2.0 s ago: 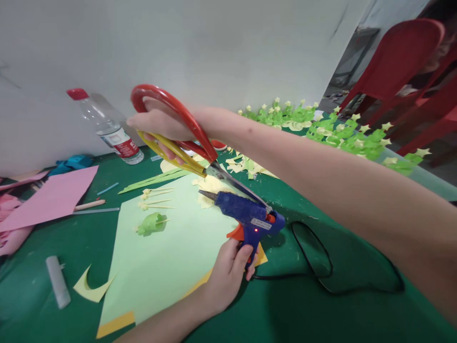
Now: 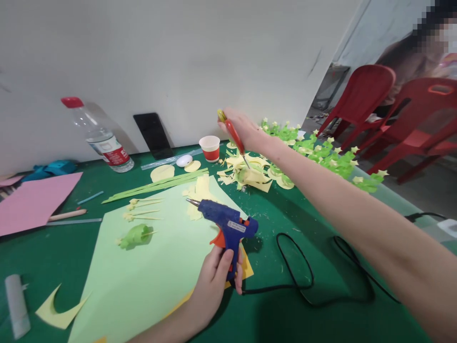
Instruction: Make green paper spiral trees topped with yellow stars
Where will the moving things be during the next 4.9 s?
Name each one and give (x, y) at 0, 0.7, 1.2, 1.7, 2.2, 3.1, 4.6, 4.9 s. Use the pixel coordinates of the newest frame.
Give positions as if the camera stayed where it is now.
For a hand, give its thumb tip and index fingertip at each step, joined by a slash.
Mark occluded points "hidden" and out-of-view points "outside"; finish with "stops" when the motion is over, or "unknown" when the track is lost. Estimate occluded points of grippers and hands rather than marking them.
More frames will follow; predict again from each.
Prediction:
scissors with red and yellow handles: (236, 141) (228, 159) (244, 142) (320, 176) (293, 229) stops
blue hot glue gun: (228, 221) (231, 221) (230, 220) (228, 225) (224, 228) (230, 231) (229, 227) (227, 225)
left hand: (233, 245)/(241, 259) (234, 245)/(242, 261) (233, 244)/(241, 260) (230, 251)/(241, 264) (225, 254)/(238, 272) (229, 257)/(242, 270) (228, 253)/(242, 268) (227, 251)/(240, 265)
right hand: (222, 127)/(222, 130) (215, 155)/(213, 151) (235, 135)/(222, 124) (270, 133)/(291, 153) (262, 201)/(262, 202) (252, 206)/(249, 215) (260, 177)/(259, 186) (260, 171)/(249, 173)

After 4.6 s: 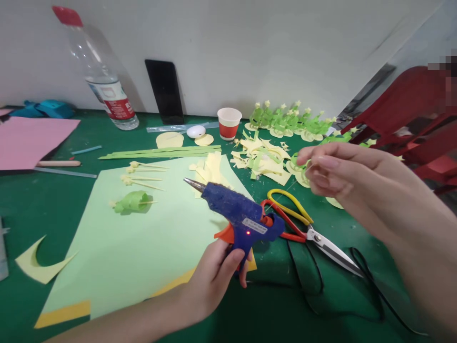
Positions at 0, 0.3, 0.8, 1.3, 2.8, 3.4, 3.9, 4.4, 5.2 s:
left hand: (240, 246)/(249, 263) (240, 243)/(247, 259) (240, 244)/(245, 260) (239, 244)/(245, 262) (239, 242)/(249, 257) (239, 240)/(247, 252) (238, 240)/(246, 255) stops
right hand: (310, 163)/(305, 174) (316, 154)/(293, 154) (293, 192)/(296, 154) (287, 182)/(308, 154) (279, 162)/(284, 173) (274, 180)/(283, 189) (281, 163)/(283, 170) (273, 133)/(274, 138) (268, 139)/(269, 136)

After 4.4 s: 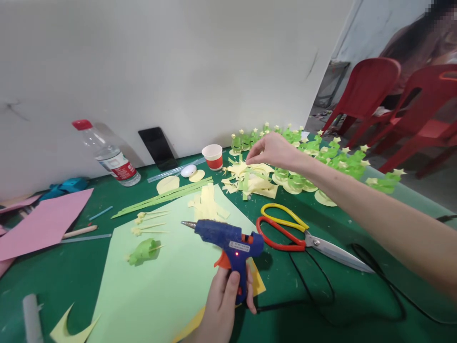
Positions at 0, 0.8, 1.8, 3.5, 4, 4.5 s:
blue hot glue gun: (231, 240) (232, 240) (231, 239) hidden hidden (215, 243)
long translucent glue stick: hidden hidden hidden hidden (177, 170) (236, 109)
right hand: (245, 163)/(248, 165) (246, 165)/(246, 162) (249, 167)/(253, 166) (194, 181)/(198, 179) (164, 178)/(165, 172) (222, 124)/(225, 114)

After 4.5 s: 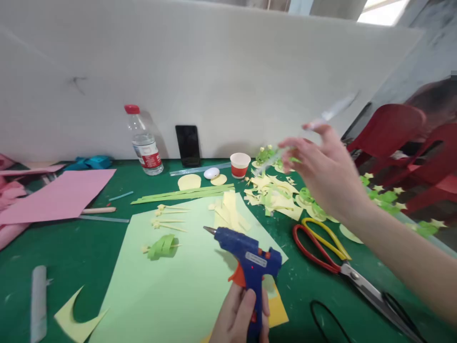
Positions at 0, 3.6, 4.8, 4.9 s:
blue hot glue gun: (248, 255) (330, 201) (314, 193) (315, 192)
long translucent glue stick: (311, 129) (423, 204) (379, 185) (379, 185)
left hand: (250, 284)/(266, 297) (333, 222)/(359, 246) (319, 200)/(334, 214) (316, 199)/(332, 212)
right hand: (292, 139)/(294, 130) (392, 201)/(400, 197) (345, 186)/(349, 185) (345, 186)/(349, 185)

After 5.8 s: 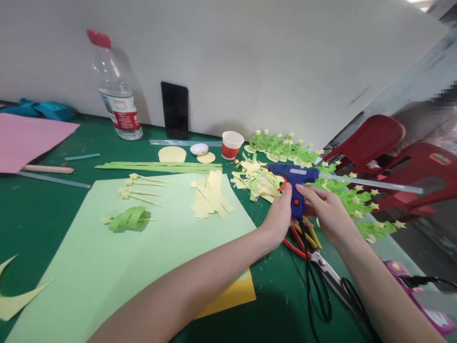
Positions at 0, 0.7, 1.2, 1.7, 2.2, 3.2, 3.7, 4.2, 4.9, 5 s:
blue hot glue gun: (295, 179) (285, 182) (285, 176) (315, 192) (303, 214) (307, 233) stops
long translucent glue stick: (370, 183) (340, 170) (330, 158) (398, 205) (350, 249) (347, 256) stops
green paper spiral tree with star: (129, 220) (129, 220) (129, 220) (129, 220) (129, 220) (129, 220) (129, 220) (131, 219) (183, 175) (208, 171)
left hand: (288, 186)/(313, 203) (260, 210)/(257, 200) stops
right hand: (291, 188)/(300, 200) (278, 184)/(291, 201) (280, 181)/(295, 196) (307, 196)/(323, 217) (292, 212)/(291, 232) (227, 239)/(240, 266) (145, 228)/(152, 219) (148, 222)/(154, 213) (196, 199)/(198, 205) (219, 203)/(218, 210)

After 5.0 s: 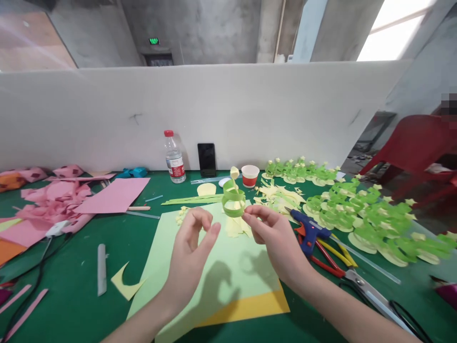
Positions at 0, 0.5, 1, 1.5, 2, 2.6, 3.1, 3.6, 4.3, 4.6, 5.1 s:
blue hot glue gun: (311, 232) (311, 232) (311, 232) (311, 232) (311, 232) (311, 232) (311, 232) (311, 232) (310, 227) (314, 222) (315, 220)
long translucent glue stick: (368, 260) (368, 260) (368, 260) hidden hidden hidden hidden hidden (354, 245) (357, 251) (357, 245)
green paper spiral tree with star: (233, 196) (263, 194) (272, 202) (290, 213) (284, 219) (281, 213) (278, 220) (279, 222) (260, 244) (270, 225) (288, 201)
left hand: (215, 220)/(208, 232) (271, 208)/(274, 210) (274, 214)/(282, 223) (291, 234)/(295, 248) (287, 231)/(286, 248) (279, 221)/(280, 217) (278, 225)/(271, 230) (279, 227)/(285, 236) (260, 236)/(263, 244) (270, 217)/(272, 224) (290, 198)/(290, 203)
right hand: (241, 212)/(242, 219) (267, 216)/(270, 223) (301, 208)/(299, 203) (290, 207)/(293, 202) (286, 214)/(291, 213) (287, 205)/(291, 211) (288, 200)/(294, 208) (287, 201)/(286, 196) (300, 232)/(312, 251) (306, 230)/(316, 248) (305, 229)/(311, 240)

